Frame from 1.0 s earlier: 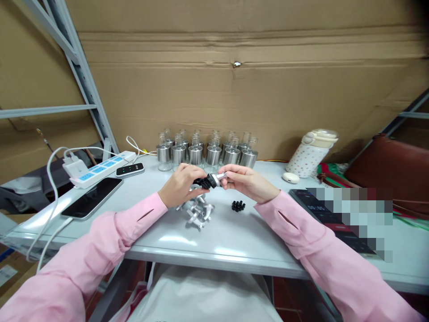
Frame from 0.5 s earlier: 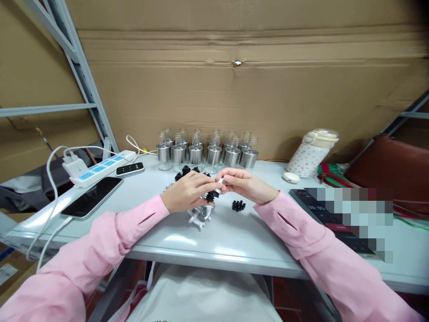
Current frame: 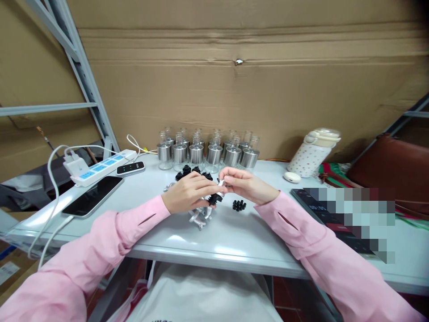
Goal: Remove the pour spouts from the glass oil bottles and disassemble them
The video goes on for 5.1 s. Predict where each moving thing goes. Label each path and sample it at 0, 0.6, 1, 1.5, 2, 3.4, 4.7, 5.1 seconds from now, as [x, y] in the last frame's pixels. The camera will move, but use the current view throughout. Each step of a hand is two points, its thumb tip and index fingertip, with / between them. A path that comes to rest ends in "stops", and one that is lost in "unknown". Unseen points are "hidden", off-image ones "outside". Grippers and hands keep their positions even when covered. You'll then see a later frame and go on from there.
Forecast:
black and silver pour spout: [217, 191] [216, 192] [215, 192] [208, 185] [210, 180] [209, 185] [208, 192] [208, 193]
left hand: [215, 202]/[227, 191] [214, 201]/[224, 194] [216, 203]/[224, 195] [217, 197]/[211, 179] [207, 187]/[210, 175] [205, 192]/[215, 175] [205, 200]/[219, 186] [206, 199]/[217, 187]
right hand: [224, 178]/[221, 180] [223, 179]/[221, 182] [222, 180]/[221, 183] [215, 185]/[214, 176] [214, 184]/[213, 177] [214, 193]/[206, 180] [216, 199]/[213, 194] [215, 199]/[217, 195]

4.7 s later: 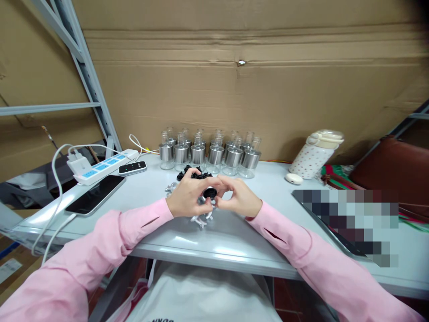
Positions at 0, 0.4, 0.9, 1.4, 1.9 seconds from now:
black and silver pour spout: [210, 192] [210, 193] [213, 179] [211, 181] [211, 183]
left hand: [207, 200]/[220, 186] [207, 199]/[219, 187] [210, 188]/[212, 176] [211, 190]/[215, 177] [210, 191]/[216, 180]
right hand: [217, 200]/[215, 194] [216, 199]/[218, 195] [218, 188]/[218, 178] [215, 188]/[218, 182] [218, 186]/[214, 183]

